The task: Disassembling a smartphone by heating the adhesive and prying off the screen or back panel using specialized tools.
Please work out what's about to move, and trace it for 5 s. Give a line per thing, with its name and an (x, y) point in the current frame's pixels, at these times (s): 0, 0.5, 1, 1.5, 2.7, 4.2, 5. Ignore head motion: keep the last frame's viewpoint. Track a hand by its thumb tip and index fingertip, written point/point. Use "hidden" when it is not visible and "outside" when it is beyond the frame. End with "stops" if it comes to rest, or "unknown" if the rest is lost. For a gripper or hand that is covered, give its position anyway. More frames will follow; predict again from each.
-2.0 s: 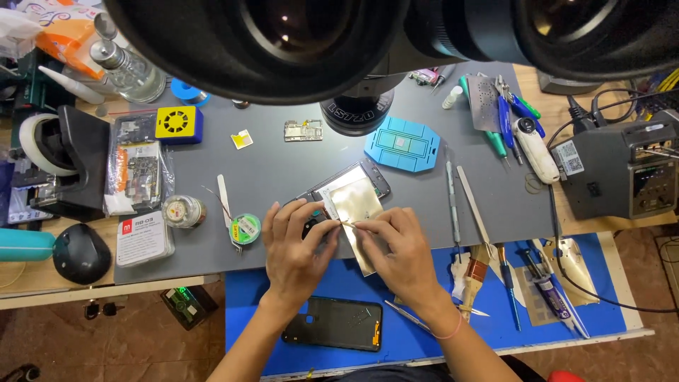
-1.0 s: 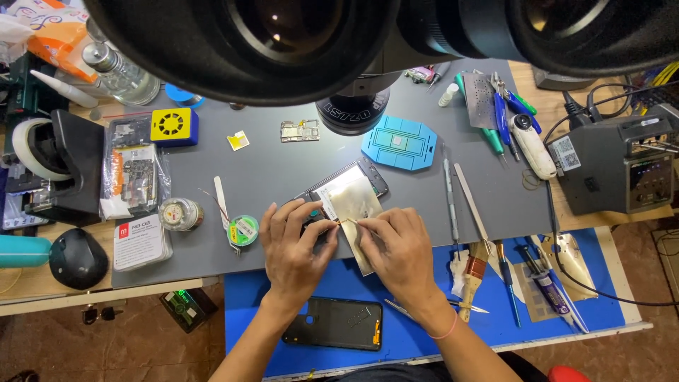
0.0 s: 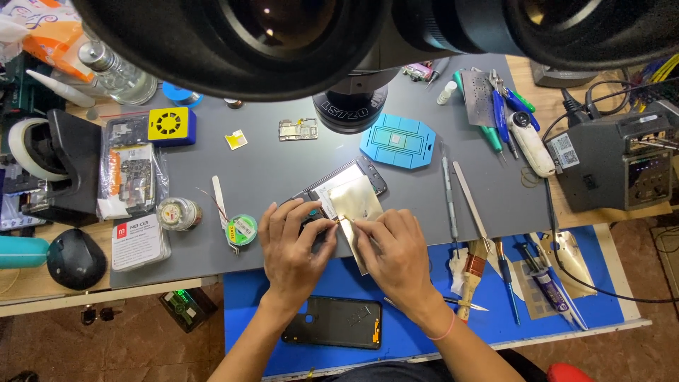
right hand: (361, 229)/(357, 225) (359, 230)/(355, 226) (359, 232)/(356, 226) (379, 228)/(376, 221) (402, 219)/(390, 208) (358, 230)/(353, 226) (353, 237)/(353, 226)

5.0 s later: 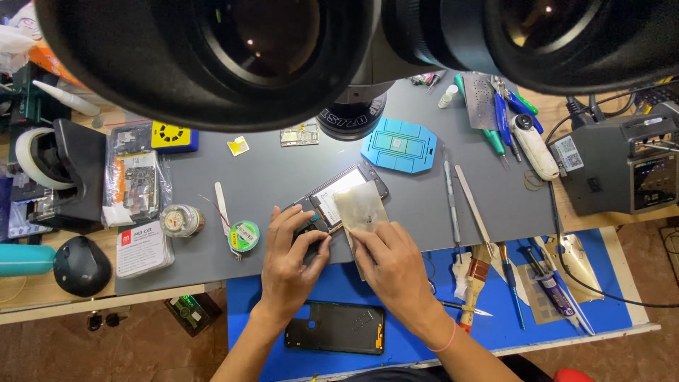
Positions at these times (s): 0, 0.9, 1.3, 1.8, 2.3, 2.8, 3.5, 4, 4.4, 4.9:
shiny metal-backed screen panel: (364, 229) (367, 230) (366, 230) (364, 231) (364, 232) (364, 230) (365, 228) (359, 219) stops
small cotton swab: (401, 213) (401, 213) (401, 213) (401, 213) (401, 213) (401, 213) (401, 194) (386, 198) (388, 193) (389, 190)
left hand: (327, 238)/(322, 234) (328, 237)/(323, 235) (327, 237)/(323, 235) (332, 241)/(329, 231) (339, 246)/(332, 217) (325, 238)/(305, 194) (321, 240)/(306, 196) (319, 229)/(302, 196) (320, 230)/(311, 208) (326, 228)/(319, 205)
right hand: (354, 242)/(353, 232) (397, 226)/(390, 214) (392, 233)/(391, 227) (389, 232)/(390, 222) (392, 230)/(392, 217) (351, 275)/(386, 214) (358, 258)/(391, 197) (340, 266)/(377, 199) (354, 254)/(377, 196) (359, 248)/(380, 190)

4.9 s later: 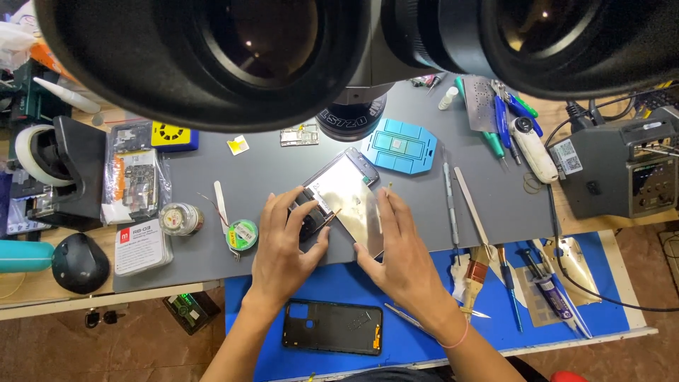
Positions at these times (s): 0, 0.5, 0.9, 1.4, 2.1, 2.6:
opened smartphone body: (330, 196) (330, 194) (331, 195) (330, 196) (330, 188) (333, 164)
shiny metal-backed screen panel: (359, 214) (362, 212) (364, 210) (364, 210) (365, 203) (371, 177)
blue octagonal board fixture: (398, 145) (398, 145) (398, 145) (401, 146) (420, 133) (420, 133)
small cotton swab: (388, 191) (394, 194) (449, 179) (452, 174) (457, 168) (457, 168)
left hand: (326, 228)/(319, 205) (321, 232)/(314, 202) (311, 239)/(311, 202) (309, 241)/(306, 202) (312, 230)/(296, 194) (319, 199)/(305, 172)
right hand: (358, 248)/(380, 190) (360, 238)/(391, 187) (436, 186)/(444, 179) (400, 175)/(408, 120) (365, 242)/(386, 183) (369, 201)/(391, 160)

